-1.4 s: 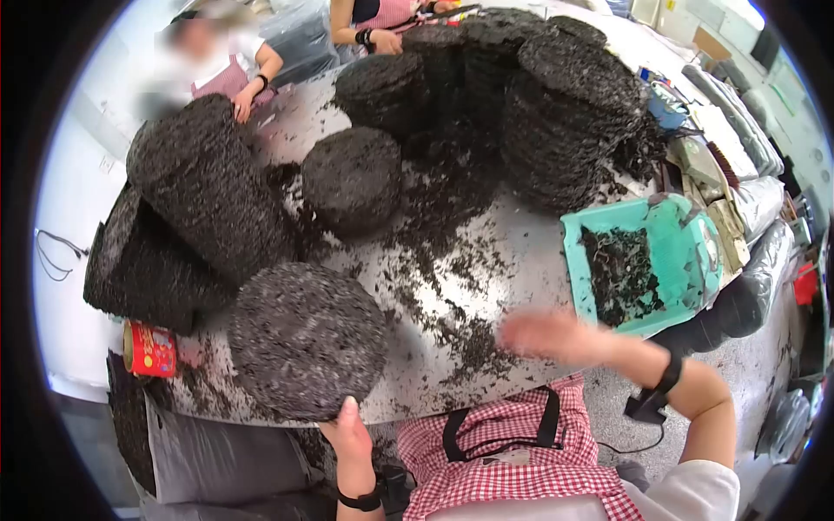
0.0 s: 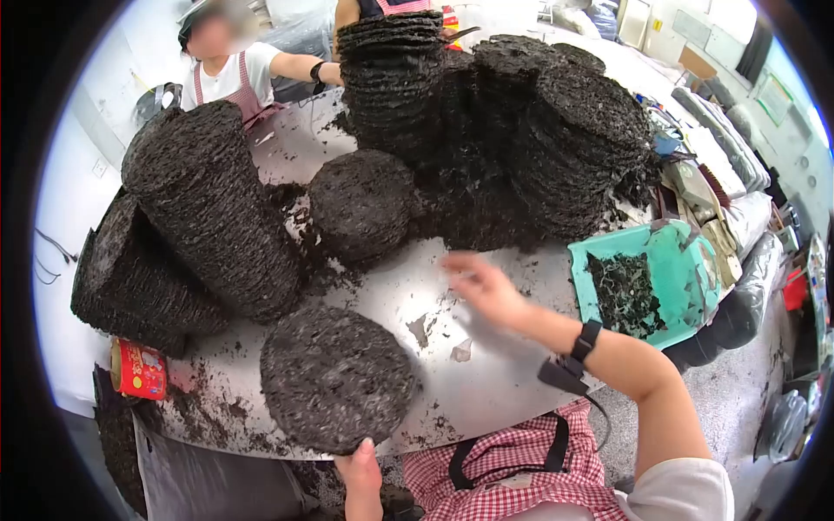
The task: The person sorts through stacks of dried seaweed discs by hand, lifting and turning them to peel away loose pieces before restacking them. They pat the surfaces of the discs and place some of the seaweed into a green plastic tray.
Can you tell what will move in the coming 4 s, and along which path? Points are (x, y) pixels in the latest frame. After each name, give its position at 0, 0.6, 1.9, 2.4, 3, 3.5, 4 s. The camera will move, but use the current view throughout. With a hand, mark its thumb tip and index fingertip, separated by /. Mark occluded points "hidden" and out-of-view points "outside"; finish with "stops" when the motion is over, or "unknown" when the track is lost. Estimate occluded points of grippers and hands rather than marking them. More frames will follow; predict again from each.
thin stack of dried seaweed discs: (338, 379) (388, 400) (410, 398) (400, 406) (425, 406) (392, 401) (400, 396)
left hand: (368, 436)/(338, 409) (429, 454)/(403, 426) (457, 451)/(430, 427) (438, 463)/(407, 434) (459, 464)/(436, 435) (423, 448)/(395, 421) (444, 440)/(422, 421)
right hand: (452, 289)/(445, 265) (450, 444)/(436, 405) (494, 430)/(493, 384) (526, 355)/(525, 323) (480, 454)/(463, 420) (524, 380)/(519, 349) (471, 429)/(464, 383)

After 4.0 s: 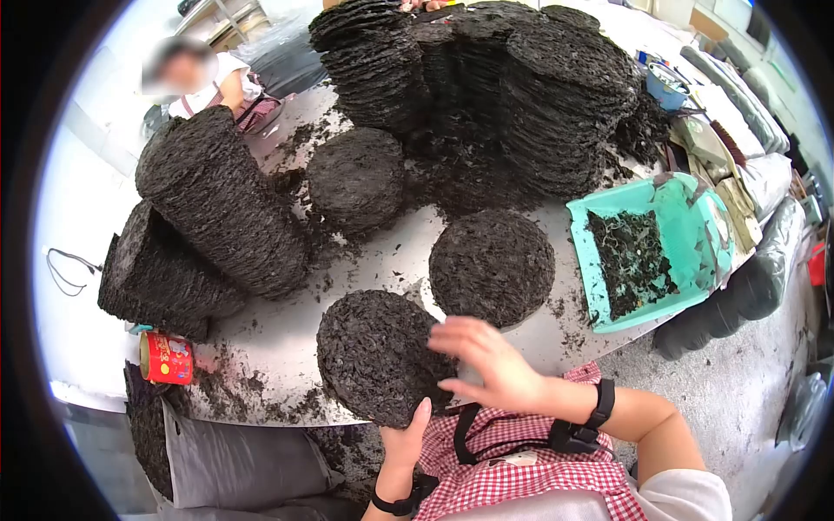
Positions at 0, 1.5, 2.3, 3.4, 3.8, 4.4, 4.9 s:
thin stack of dried seaweed discs: (386, 357) (374, 366) (411, 353) (396, 364) (397, 360) (439, 282) (486, 266)
left hand: (427, 401)/(408, 382) (393, 407)/(377, 388) (449, 413)/(429, 382) (427, 420)/(397, 388) (437, 415)/(411, 381) (443, 345)/(417, 305) (456, 285)/(421, 272)
right hand: (449, 390)/(437, 341) (451, 271)/(459, 250) (452, 420)/(438, 383) (522, 299)/(530, 261) (461, 407)/(443, 368) (577, 283)/(582, 261) (527, 242)/(551, 231)

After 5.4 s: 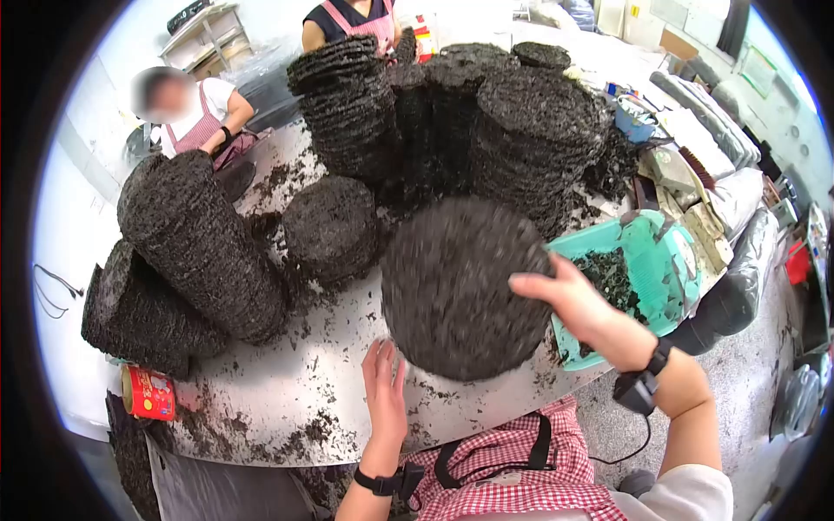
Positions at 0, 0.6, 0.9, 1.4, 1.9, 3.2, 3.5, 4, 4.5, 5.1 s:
thin stack of dried seaweed discs: (467, 288) (465, 42) (470, 54) stops
medium stack of dried seaweed discs: (332, 229) (332, 229) (332, 229) (332, 229) (343, 343) (355, 386) (354, 385) (356, 389) stops
left hand: (383, 362)/(377, 342) (342, 340)/(330, 327) (325, 297)/(314, 292) (297, 261)/(319, 267) (309, 393)/(332, 375) (354, 451)/(316, 419) (341, 449)/(315, 423) (352, 451)/(312, 422) (346, 447)/(312, 422) (367, 446)/(344, 411)
right hand: (517, 281)/(516, 249) (483, 23)/(489, 34) (474, 10)/(505, 8) (341, 265)/(340, 225) (372, 403)/(354, 364) (406, 444)/(395, 417) (460, 336)/(461, 314) (402, 444)/(377, 411) (508, 323)/(528, 301) (404, 449)/(393, 409)

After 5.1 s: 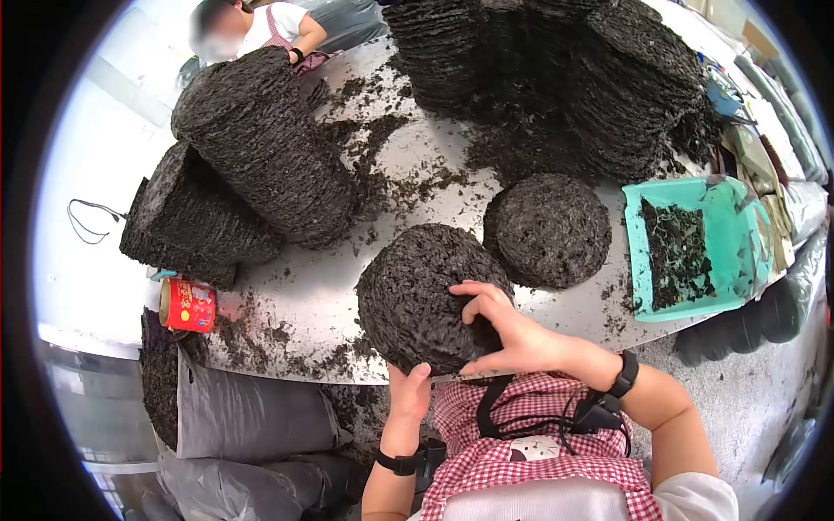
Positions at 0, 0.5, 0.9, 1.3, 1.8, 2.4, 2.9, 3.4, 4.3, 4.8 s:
medium stack of dried seaweed discs: (433, 300) (434, 298) (439, 302) (444, 302) (429, 305) (419, 310) (438, 311) (438, 309) (438, 313) (422, 310)
left hand: (427, 364)/(405, 323) (431, 369)/(401, 330) (434, 373)/(407, 331) (439, 364)/(412, 329) (414, 375)/(395, 334) (429, 374)/(386, 339) (461, 385)/(425, 339) (451, 391)/(425, 340) (454, 389)/(426, 341) (432, 381)/(406, 344)
right hand: (471, 372)/(468, 323) (558, 294)/(578, 240) (495, 370)/(485, 329) (479, 375)/(476, 341) (605, 234)/(624, 209) (550, 298)/(538, 257) (477, 387)/(478, 343) (478, 401)/(475, 346) (502, 395)/(498, 351) (612, 235)/(631, 202)

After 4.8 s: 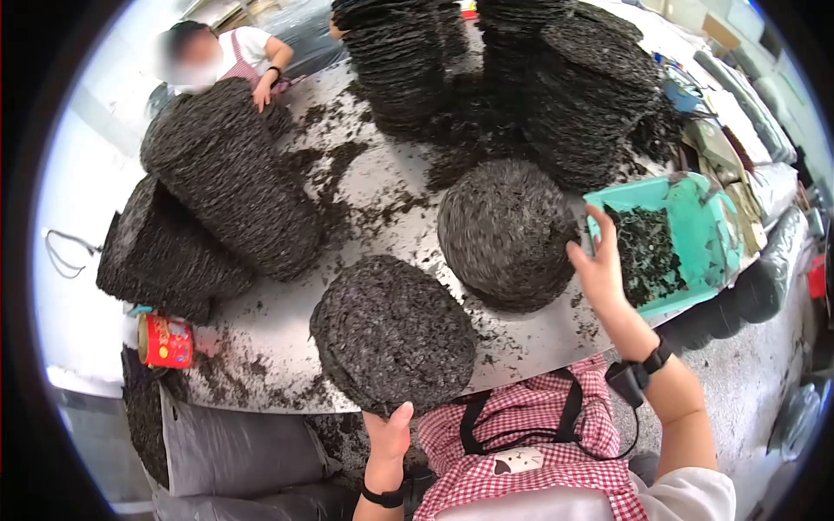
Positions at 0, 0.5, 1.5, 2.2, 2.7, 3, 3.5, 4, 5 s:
medium stack of dried seaweed discs: (392, 335) (387, 338) (388, 331) (386, 333) (377, 337) (392, 329) (386, 338) (387, 329) (510, 231)
left hand: (409, 403)/(380, 370) (413, 406)/(378, 369) (407, 400)/(386, 354) (412, 411)/(384, 367) (391, 394)/(367, 366) (420, 393)/(391, 354) (405, 413)/(380, 367) (417, 404)/(392, 358) (534, 315)/(535, 234)
right hand: (575, 245)/(592, 210) (449, 385)/(435, 353) (444, 396)/(427, 358) (506, 322)/(513, 276) (554, 264)/(564, 222) (469, 391)/(462, 343) (502, 302)/(486, 272) (443, 394)/(420, 364) (588, 256)/(567, 259)

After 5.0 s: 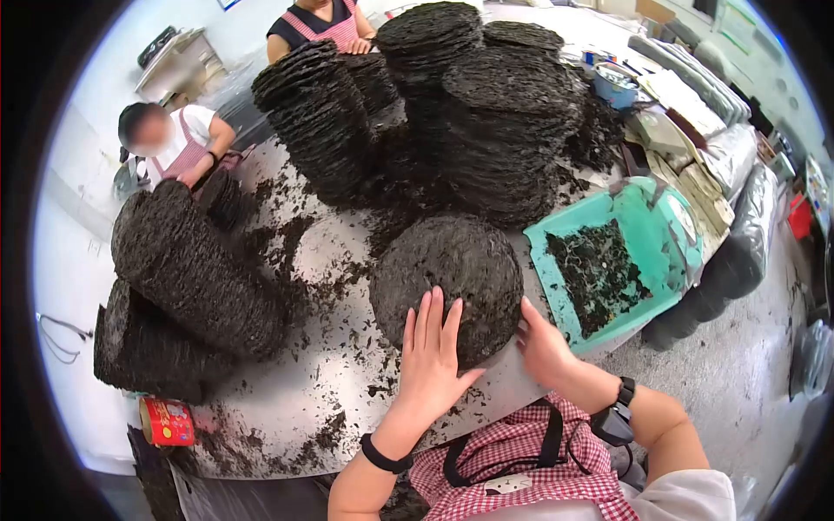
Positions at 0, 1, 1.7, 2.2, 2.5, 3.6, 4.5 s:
medium stack of dried seaweed discs: (446, 290) (367, 221) (383, 195) stops
thick stack of dried seaweed discs: (177, 247) (177, 247) (177, 247) (186, 247) (280, 292) (386, 371) (384, 395)
left hand: (478, 370)/(456, 300) (335, 259)/(320, 234) (260, 324)/(232, 322) (164, 323)/(173, 317) (230, 371)/(250, 352) (386, 422)/(377, 387) (419, 456)/(395, 420)
right hand: (526, 300)/(510, 303) (423, 278)/(418, 280) (236, 246)/(228, 227) (189, 301)/(167, 245) (297, 394)/(277, 325) (423, 430)/(421, 377) (434, 453)/(421, 416)

